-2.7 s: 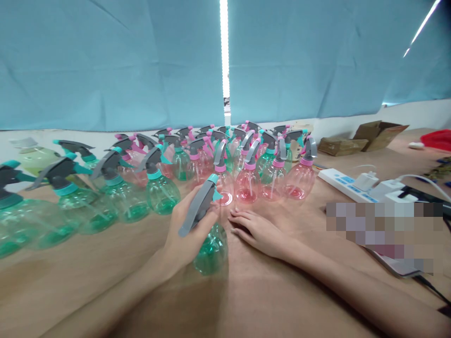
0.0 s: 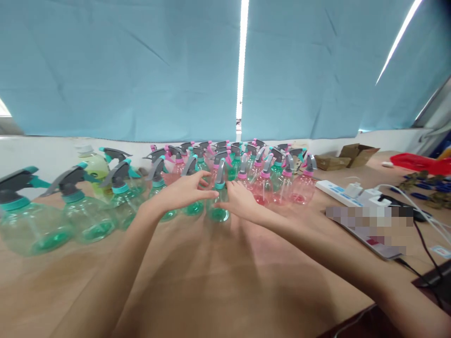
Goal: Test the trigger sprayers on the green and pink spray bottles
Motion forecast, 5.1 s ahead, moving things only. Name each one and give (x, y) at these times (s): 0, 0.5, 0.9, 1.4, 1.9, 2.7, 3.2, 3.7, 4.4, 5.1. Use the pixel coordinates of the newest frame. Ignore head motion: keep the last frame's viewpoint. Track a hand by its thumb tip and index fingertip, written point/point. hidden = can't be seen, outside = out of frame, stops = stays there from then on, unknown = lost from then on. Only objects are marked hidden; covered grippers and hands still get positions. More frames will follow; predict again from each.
green spray bottle: (220, 196) (216, 190) (217, 190) (216, 185) stops
pale pink spray bottle: (242, 180) (242, 180) (242, 180) (241, 186) (241, 190) (236, 226) (239, 225) stops
left hand: (217, 195)/(213, 176) (217, 196)/(214, 182) (221, 202)/(213, 188) (221, 203)/(214, 191) (221, 204)/(214, 194) (254, 206)/(252, 193) (249, 203)/(252, 189) (248, 205)/(253, 200) (248, 208)/(252, 195) (246, 209)/(252, 195)
right hand: (216, 205)/(223, 190) (216, 195)/(222, 185) (215, 195)/(221, 178) (243, 185)/(248, 174) (236, 191)/(244, 184) (223, 241)/(228, 213) (252, 228)/(246, 220) (251, 225)/(243, 219) stops

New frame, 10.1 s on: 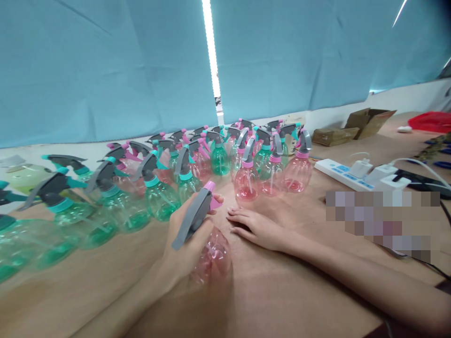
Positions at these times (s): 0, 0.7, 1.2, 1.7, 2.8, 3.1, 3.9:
left hand: (209, 219)/(221, 199) (208, 221)/(215, 216) (211, 220)/(220, 200) (214, 217)/(221, 199) (213, 217)/(220, 202) (212, 217)/(219, 205) (215, 219)/(218, 209)

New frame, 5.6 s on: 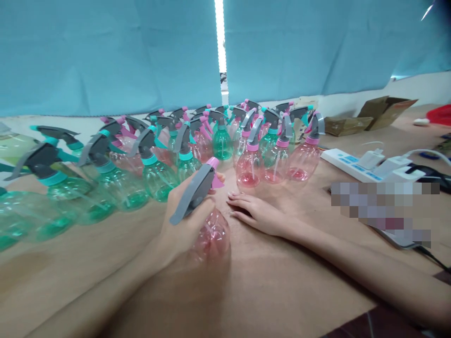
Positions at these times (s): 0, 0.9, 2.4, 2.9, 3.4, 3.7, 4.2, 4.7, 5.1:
right hand: (231, 215)/(223, 206) (231, 214)/(224, 206) (232, 214)/(223, 205) (231, 215)/(224, 205) (231, 217)/(224, 205) (230, 225)/(224, 206) (226, 273)/(217, 202) unknown

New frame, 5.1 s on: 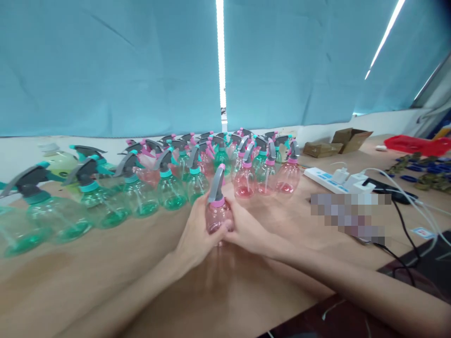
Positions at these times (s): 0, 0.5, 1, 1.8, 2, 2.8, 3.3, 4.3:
pale pink spray bottle: (218, 210) (223, 191) (222, 180) (223, 174) stops
pink spray bottle: (245, 175) (245, 175) (245, 175) (244, 174) (244, 174) (247, 199) (231, 216) hidden
left hand: (226, 219)/(217, 192) (215, 237)/(212, 213) (218, 242)/(217, 225) (218, 240)/(217, 224) (217, 239)/(216, 223) (216, 226)/(212, 210) (247, 203)/(240, 189) unknown
right hand: (215, 231)/(213, 201) (220, 201)/(226, 181) (220, 190)/(226, 169) (247, 178)/(254, 169) (240, 178)/(251, 160) (239, 210)/(249, 188) (215, 244)/(226, 211) (231, 215)/(225, 213)

